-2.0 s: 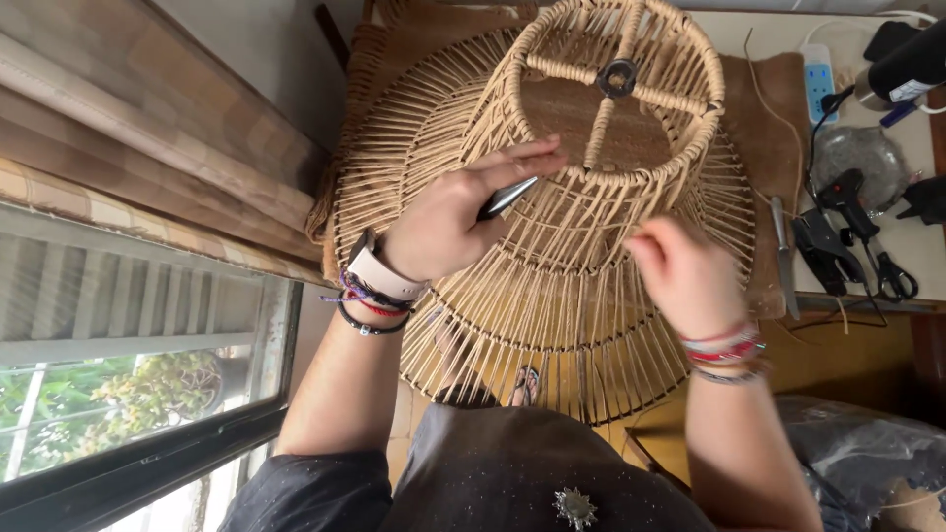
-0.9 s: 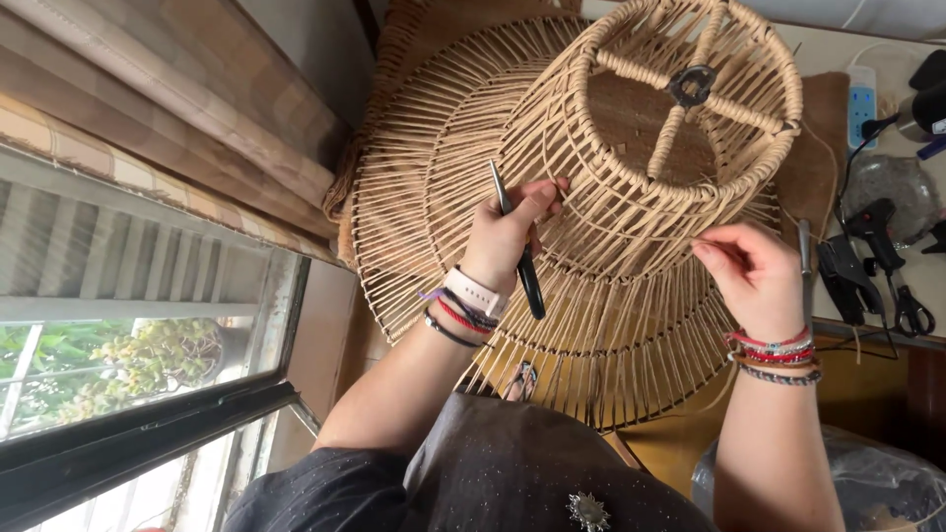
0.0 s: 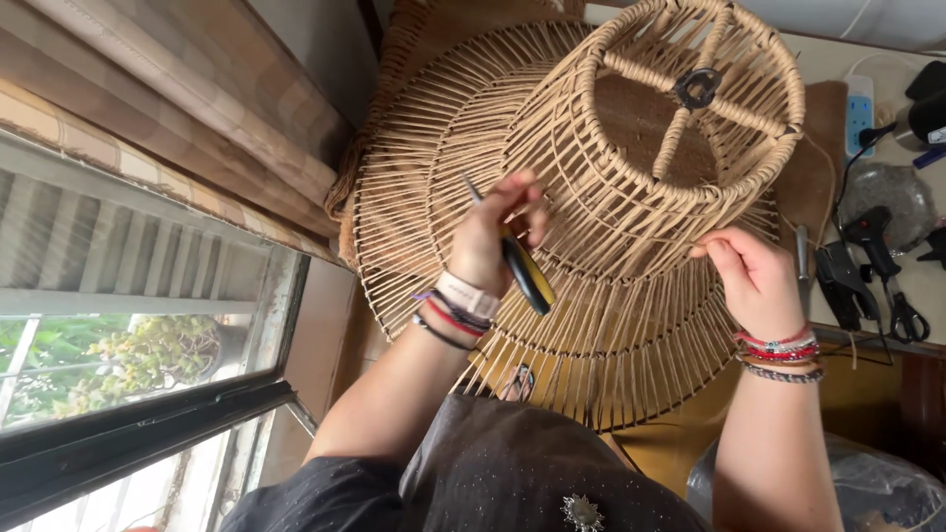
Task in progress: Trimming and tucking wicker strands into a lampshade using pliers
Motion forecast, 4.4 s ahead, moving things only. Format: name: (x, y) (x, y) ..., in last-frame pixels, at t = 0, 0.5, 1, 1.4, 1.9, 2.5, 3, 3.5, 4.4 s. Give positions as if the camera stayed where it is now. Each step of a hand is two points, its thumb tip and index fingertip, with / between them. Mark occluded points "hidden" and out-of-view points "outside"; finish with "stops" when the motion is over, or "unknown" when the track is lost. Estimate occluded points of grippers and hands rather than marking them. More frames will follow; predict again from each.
wicker lampshade: (599, 199) (600, 193) (599, 196) (596, 194) (603, 203) (605, 206) (619, 220) (609, 217) (624, 192)
yellow and black pliers: (511, 248) (522, 229) (520, 235) (594, 293) (605, 294) (599, 295) (554, 200) (615, 182) (675, 155)
long wicker strand: (687, 248) (695, 249) (696, 248) (695, 237) (705, 226) (708, 223) (714, 223) (700, 218) (754, 218)
left hand: (519, 186)/(542, 181) (536, 197)/(561, 152) (535, 200)/(556, 159) (605, 271)/(597, 209) (611, 273)/(602, 207) (608, 274)/(603, 205) (575, 194)/(605, 174) (692, 207)/(658, 188) (769, 202)/(736, 156)
right hand: (708, 247)/(698, 253) (711, 243)/(725, 260) (712, 242)/(727, 258) (706, 233)/(728, 257) (721, 225)/(735, 249) (720, 220)/(736, 243) (725, 222)/(727, 230) (731, 217)/(725, 225) (769, 214)/(784, 207)

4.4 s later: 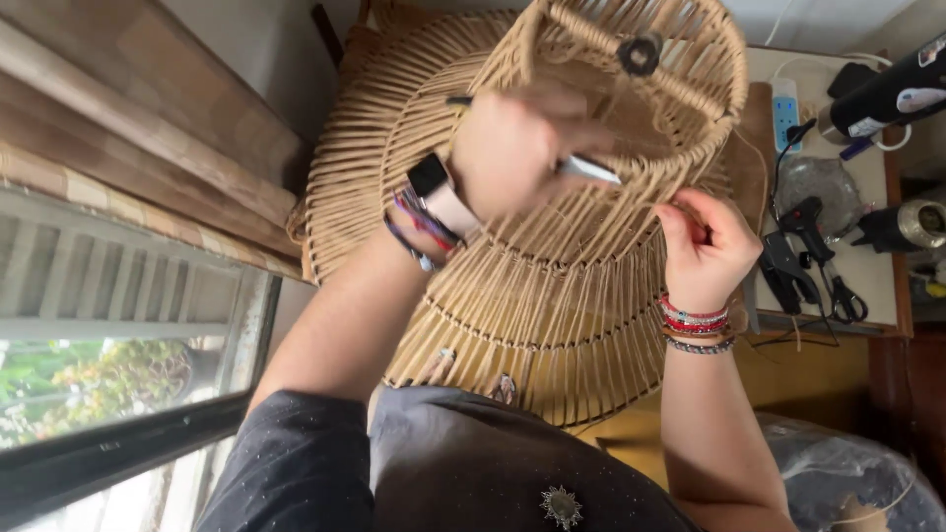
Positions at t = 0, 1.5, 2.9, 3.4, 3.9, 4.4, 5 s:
yellow and black pliers: (547, 151) (457, 284) (548, 386) (437, 330) (343, 257) (395, 280) (460, 309)
long wicker strand: (650, 207) (592, 246) (573, 351) (510, 302) (514, 255) (508, 234) (495, 294)
left hand: (621, 185)/(602, 149) (494, 275)/(512, 246) (554, 369)/(552, 333) (427, 355)/(466, 299) (338, 258)/(347, 248) (368, 267)/(369, 252) (466, 309)/(480, 292)
right hand: (661, 201)/(675, 195) (621, 288)/(619, 289) (592, 352)/(590, 347) (564, 315)/(562, 309) (596, 281)/(596, 278) (575, 294)/(579, 289) (517, 296)/(516, 290)

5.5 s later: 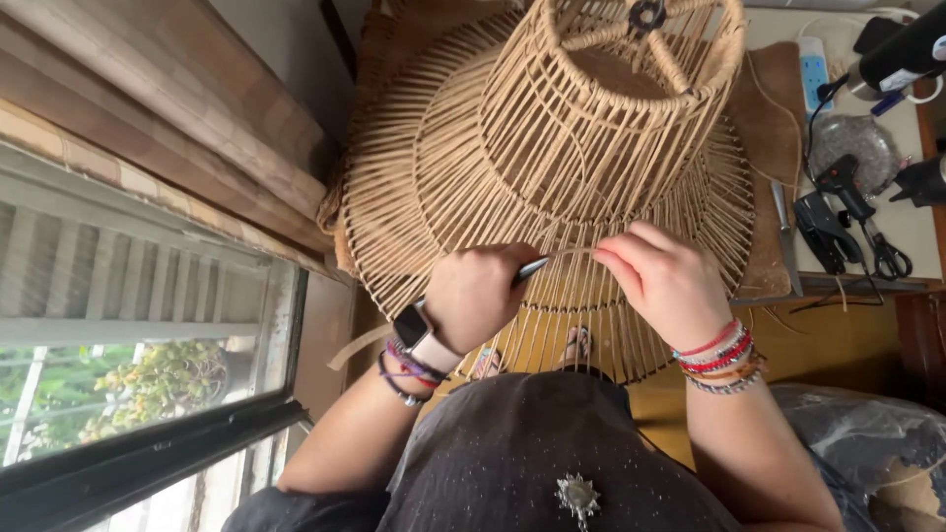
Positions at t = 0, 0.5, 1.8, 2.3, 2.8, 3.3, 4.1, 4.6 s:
yellow and black pliers: (517, 275) (523, 271) (591, 240) (663, 270) (634, 235) (699, 240) (755, 208) (713, 205)
long wicker strand: (571, 251) (531, 176) (548, 179) (617, 217) (560, 198) (665, 204) (709, 183) (633, 184)
left hand: (530, 280)/(541, 265) (537, 205)/(553, 208) (539, 189)/(535, 183) (621, 225)/(616, 208) (588, 207)/(579, 209) (660, 211)/(646, 212) (694, 200)/(685, 191) (670, 192)/(660, 197)
right hand: (598, 258)/(598, 255) (523, 338)/(525, 286) (598, 296)/(567, 267) (669, 297)/(672, 266) (652, 284)/(628, 270) (707, 273)/(702, 247) (770, 237)/(757, 223) (746, 251)/(721, 248)

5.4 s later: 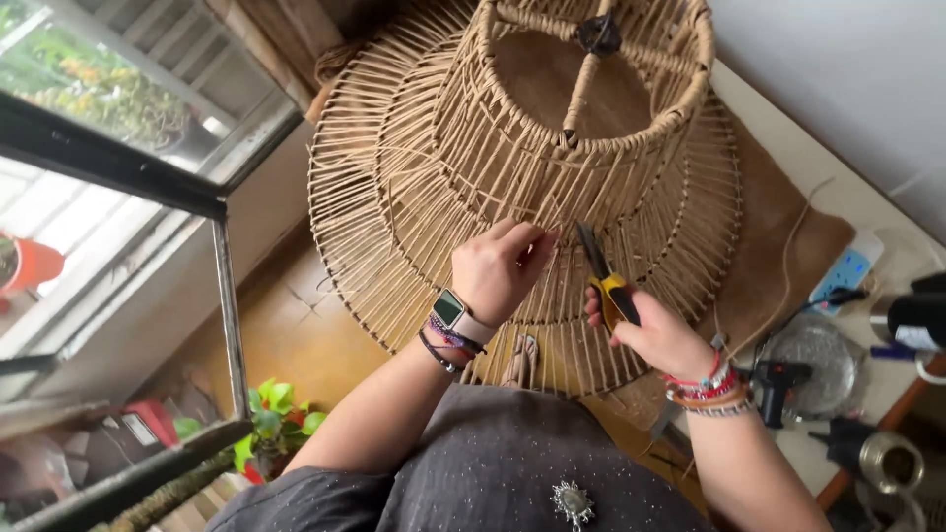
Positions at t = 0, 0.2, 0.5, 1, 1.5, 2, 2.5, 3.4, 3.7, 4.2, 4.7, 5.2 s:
wicker lampshade: (540, 177) (540, 177) (540, 177) (540, 177) (540, 177) (540, 177) (540, 181) (544, 198) (548, 203) (549, 195) (536, 199) (543, 201)
yellow and black pliers: (606, 279) (603, 266) (684, 288) (633, 258) (729, 256) (658, 323) (530, 162) (454, 114) (485, 116) (423, 114) (397, 74) (403, 78)
long wicker strand: (510, 211) (521, 215) (609, 232) (531, 210) (649, 196) (665, 200) (637, 203) (491, 224) (495, 215) (546, 222) (594, 286) (547, 244)
left hand: (552, 239)/(543, 244) (556, 234)/(548, 235) (585, 245)/(582, 232) (591, 235)/(577, 239) (584, 231)/(575, 234) (675, 334)/(689, 297) (574, 172)/(573, 129) (460, 121)/(470, 143) (497, 162)/(499, 142) (446, 130)/(497, 106) (409, 94)/(463, 87) (397, 102)/(459, 91)
right hand: (595, 335)/(588, 318) (604, 319)/(586, 296) (682, 319)/(680, 285) (654, 307)/(621, 294) (707, 290)/(702, 271) (639, 340)/(645, 279) (625, 215)/(658, 188) (515, 235)/(524, 247) (525, 235)/(530, 249) (577, 274)/(570, 266) (644, 335)/(640, 341) (584, 285)/(583, 292)

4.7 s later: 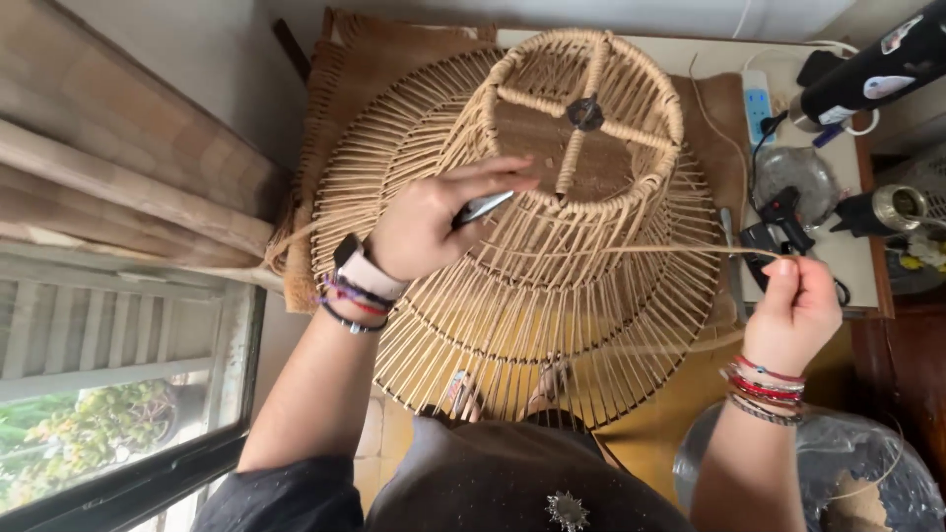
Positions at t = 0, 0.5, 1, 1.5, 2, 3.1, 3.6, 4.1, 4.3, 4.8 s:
long wicker strand: (687, 250) (631, 247) (610, 245) (692, 226) (581, 259) (585, 255) (631, 235) (655, 233) (603, 240) (624, 244)
left hand: (479, 223)/(532, 188) (478, 235)/(530, 193) (480, 216)/(534, 186) (481, 214)/(536, 185) (484, 218)/(536, 187) (484, 216)/(534, 184) (483, 212)/(536, 185) (491, 205)/(536, 185) (484, 201)/(535, 182) (462, 209)/(528, 188)
right hand: (745, 255)/(747, 260) (673, 254)/(675, 260) (649, 254)/(642, 253) (773, 255)/(754, 257) (632, 259)/(620, 256) (610, 252)/(616, 251) (670, 244)/(654, 244) (704, 239)/(703, 243) (631, 237)/(637, 244) (674, 243)/(673, 248)

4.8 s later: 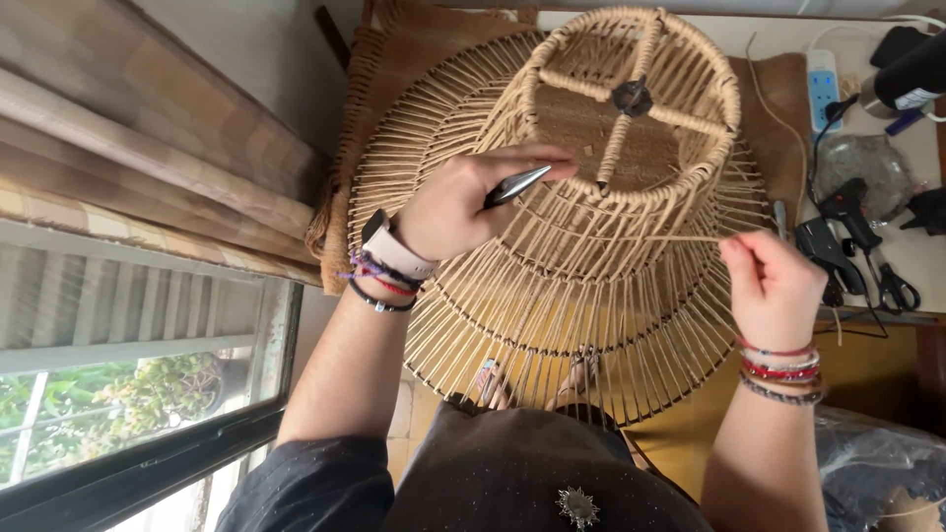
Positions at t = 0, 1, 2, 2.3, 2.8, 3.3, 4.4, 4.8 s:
wicker lampshade: (576, 207) (555, 206) stops
yellow and black pliers: (503, 191) (475, 223) (496, 220) (506, 252) (483, 262) (489, 252) (562, 301) (569, 298)
long wicker strand: (665, 238) (630, 264) (625, 248) (625, 244) (622, 242) (642, 240) (644, 232) (654, 226)
left hand: (497, 198)/(567, 177) (508, 182)/(512, 182) (530, 218)/(539, 216) (531, 223)/(537, 214) (492, 230)/(501, 192) (500, 234)/(512, 171) (573, 283)/(566, 224) (581, 283)/(571, 222)
right hand: (721, 237)/(719, 243) (651, 255)/(664, 258) (661, 261)/(661, 257) (678, 247)/(668, 250) (646, 243)/(667, 252) (669, 241)/(672, 253) (660, 233)/(685, 254) (671, 229)/(691, 249)

